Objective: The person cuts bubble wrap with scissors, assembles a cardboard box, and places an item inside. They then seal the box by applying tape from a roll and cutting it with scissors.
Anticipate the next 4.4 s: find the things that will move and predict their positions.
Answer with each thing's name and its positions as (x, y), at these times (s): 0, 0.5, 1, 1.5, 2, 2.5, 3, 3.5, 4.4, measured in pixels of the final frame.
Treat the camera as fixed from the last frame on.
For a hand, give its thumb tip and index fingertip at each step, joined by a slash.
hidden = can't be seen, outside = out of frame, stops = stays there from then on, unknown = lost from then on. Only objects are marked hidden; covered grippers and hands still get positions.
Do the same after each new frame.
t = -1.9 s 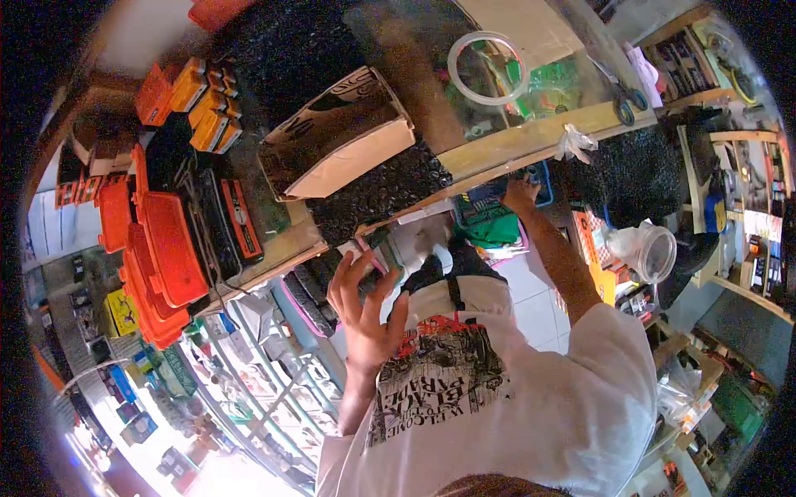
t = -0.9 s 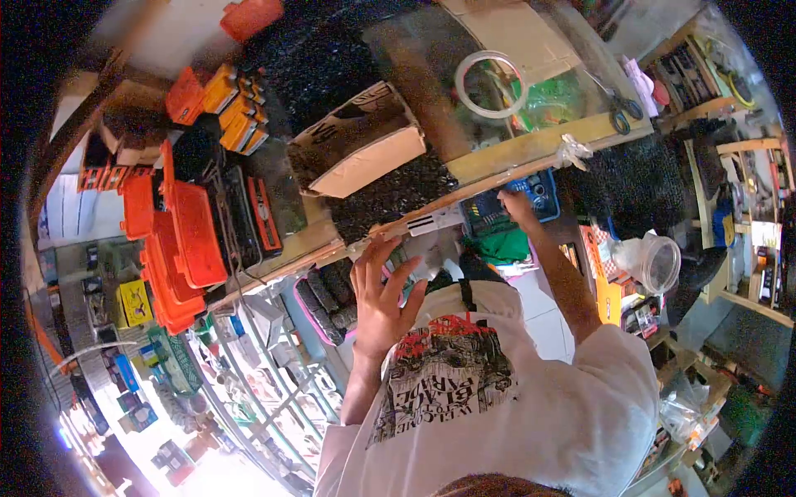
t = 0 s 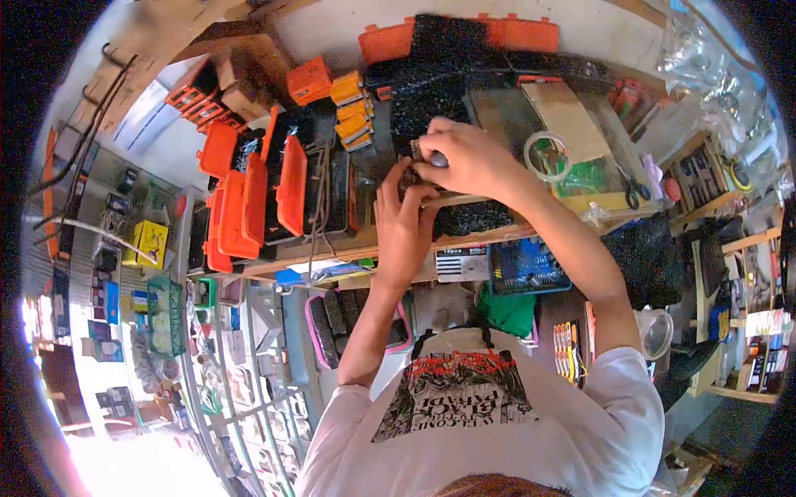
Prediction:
small cardboard box: (445, 184) (445, 184) (445, 184) (445, 184) (445, 184) (462, 174) stops
small grey cylindrical part: (438, 159) (451, 176) (455, 181) (451, 182) (450, 183) (457, 182) (457, 182) (457, 182) hidden
left hand: (434, 202)/(430, 190) (433, 204)/(430, 193) (435, 207)/(429, 194) (439, 207)/(431, 194) (439, 206)/(431, 193) (437, 205)/(420, 180) (451, 209)/(441, 200) (439, 218)/(439, 198) (439, 189)/(436, 178)
right hand: (420, 171)/(437, 160) (438, 186)/(440, 176) (440, 145)/(429, 145) (481, 177)/(469, 174) (489, 171)/(485, 170) (522, 147)/(515, 125) (491, 210)/(493, 190) (497, 209)/(494, 187) (493, 176)/(499, 148)

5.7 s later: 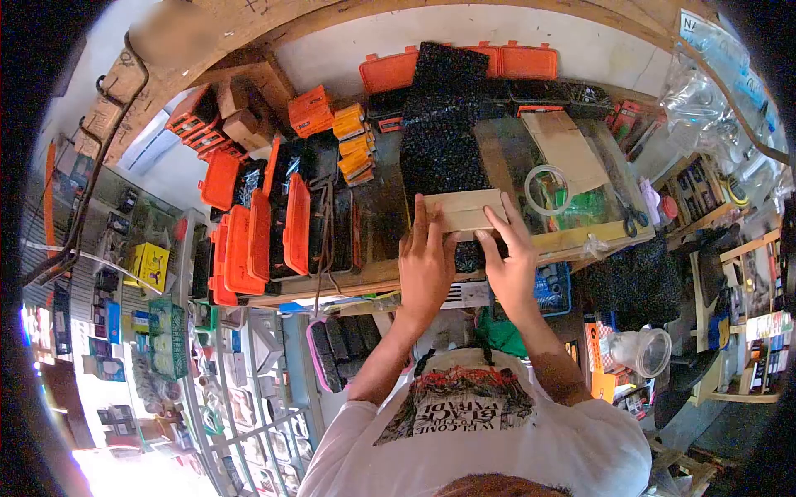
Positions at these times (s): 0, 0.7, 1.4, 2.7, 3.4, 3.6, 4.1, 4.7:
left hand: (451, 235)/(436, 209) (447, 235)/(433, 204) (446, 233)/(432, 205) (500, 243)/(485, 196) (489, 232)/(487, 192) (482, 230)/(486, 200) (479, 231)/(486, 208) (457, 254)/(461, 226)
right hand: (482, 232)/(488, 207) (480, 232)/(485, 204) (483, 231)/(494, 194) (514, 233)/(518, 199) (535, 221)/(537, 203) (510, 234)/(509, 222) (501, 233)/(502, 224) (544, 218)/(550, 210)

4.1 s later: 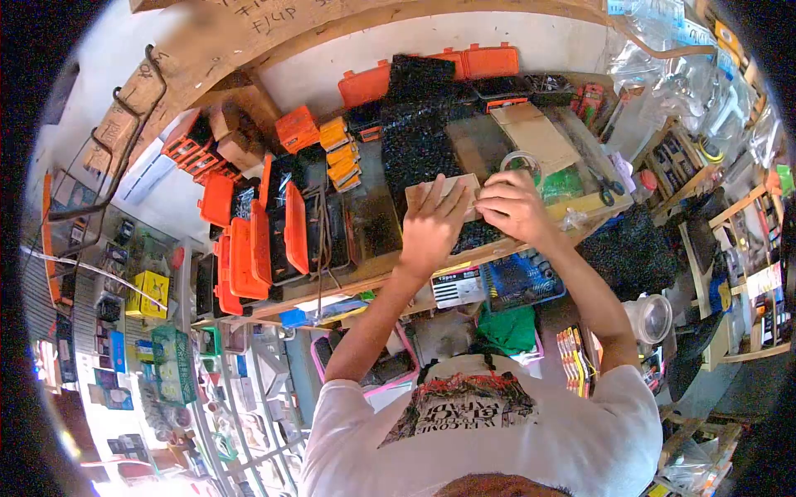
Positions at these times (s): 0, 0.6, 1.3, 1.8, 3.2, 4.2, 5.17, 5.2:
roll of clear tape: (520, 170) (521, 172) (471, 285) (519, 350) (539, 422) (529, 435) (535, 439) (537, 439)
black-handled scissors: (606, 185) (606, 185) (606, 185) (606, 185) (606, 185) (611, 188) (599, 398) (589, 405)
left hand: (462, 215)/(465, 193) (443, 232)/(443, 205) (417, 305)/(413, 229) (503, 390)/(480, 335) (525, 410)/(520, 405) (522, 412)/(509, 413) (529, 406)/(516, 407) (531, 404)/(517, 406)
right hand: (482, 213)/(482, 204) (522, 198)/(526, 190) (495, 324)/(486, 313) (538, 366)/(530, 360) (534, 434)/(538, 432) (609, 194)/(616, 181) (604, 410)/(581, 388) (602, 415)/(579, 395)

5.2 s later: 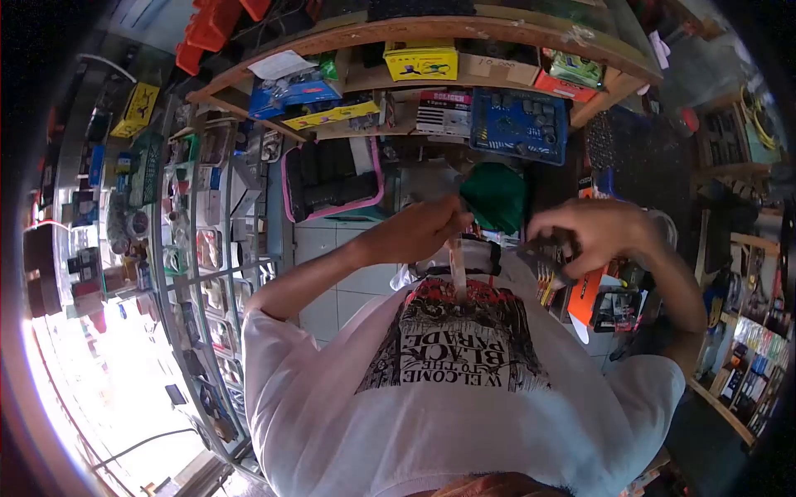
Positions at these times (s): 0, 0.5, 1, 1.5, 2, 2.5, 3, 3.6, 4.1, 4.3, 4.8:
roll of clear tape: (458, 276) (466, 277) (464, 277) (465, 268) (467, 261) (473, 261) (469, 235) (473, 65) outside outside outside
black-handled scissors: (547, 253) (505, 261) (499, 252) (500, 248) (537, 217) (642, 41) (634, 36) (625, 31) stops
left hand: (466, 219)/(449, 221) (483, 213)/(467, 214) (476, 254)/(475, 214) (471, 249)/(470, 202) (469, 237)/(466, 199) (473, 232)/(464, 206) (455, 213)/(437, 208) (428, 35)/(390, 30) outside outside outside
right hand: (561, 287)/(537, 242) (530, 279)/(508, 258) (520, 273)/(505, 258) (520, 270)/(512, 253) (555, 240)/(552, 220) (635, 47)/(652, 53) (615, 19)/(625, 31) (462, 97)/(470, 91) outside (533, 10)/outside outside

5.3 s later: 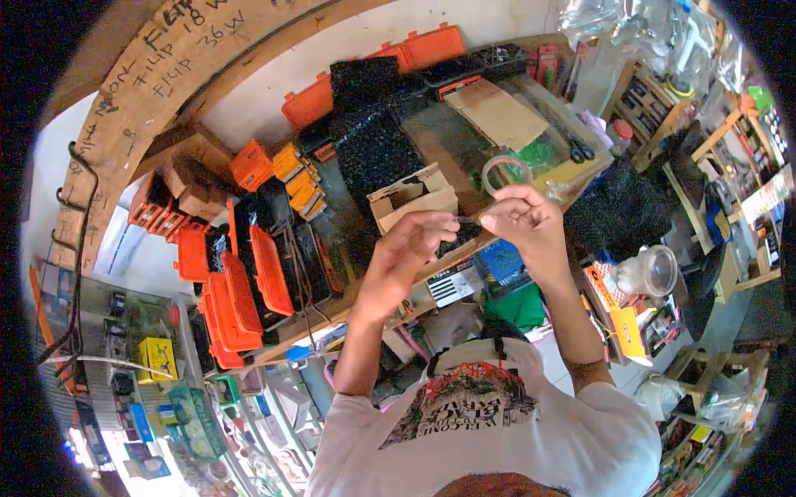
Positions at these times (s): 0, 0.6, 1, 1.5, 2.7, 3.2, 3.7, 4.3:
short strip of clear tape: (468, 220) (465, 170) (454, 154) (451, 183) (451, 194) (454, 192) (440, 188) (441, 188)
left hand: (438, 236)/(447, 215) (429, 203)/(420, 173) (434, 207)/(425, 183) (435, 209)/(423, 180) (439, 210)/(434, 182) stops
right hand: (488, 219)/(494, 193) (492, 174)/(494, 168) (503, 160)/(489, 149) (496, 182)/(479, 176) (459, 188)/(477, 181) (456, 194)/(460, 181) (445, 181)/(449, 185) (445, 183)/(447, 182)

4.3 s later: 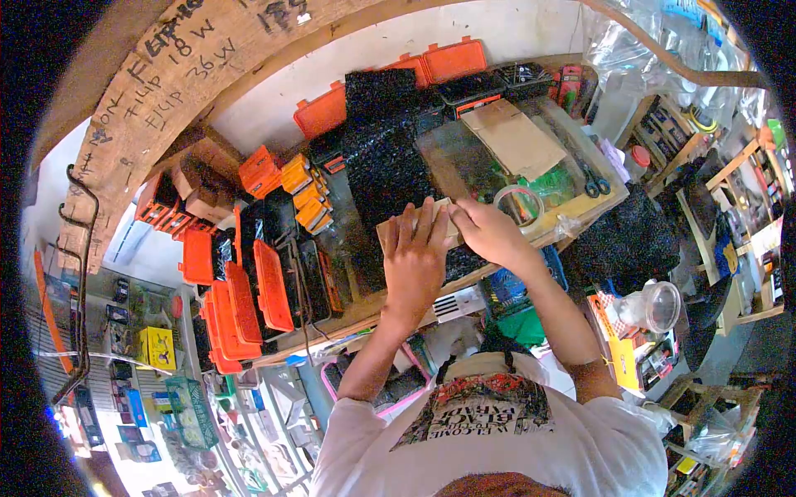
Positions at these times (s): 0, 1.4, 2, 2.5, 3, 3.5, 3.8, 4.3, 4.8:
roll of clear tape: (519, 209) (515, 213) (513, 261) (493, 323) (495, 381) (503, 379) (504, 382) (497, 381) (499, 374)
black-handled scissors: (592, 180) (592, 180) (592, 180) (592, 180) (592, 180) (592, 180) (594, 181) (606, 169) (571, 322)
left hand: (445, 241)/(440, 210) (475, 285)/(477, 253) (494, 274)/(490, 259) (479, 310)/(476, 303) (474, 355)/(469, 347) (487, 351)/(481, 342) (492, 351)/(485, 343) (488, 338)/(476, 334) (494, 328)/(485, 322)
right hand: (453, 212)/(456, 209) (521, 235)/(524, 228) (521, 295)/(525, 280) (490, 341)/(497, 333) (491, 368)/(493, 371) (557, 297)/(557, 292) (602, 189)/(608, 179) (610, 180)/(608, 158) (589, 350)/(567, 321)

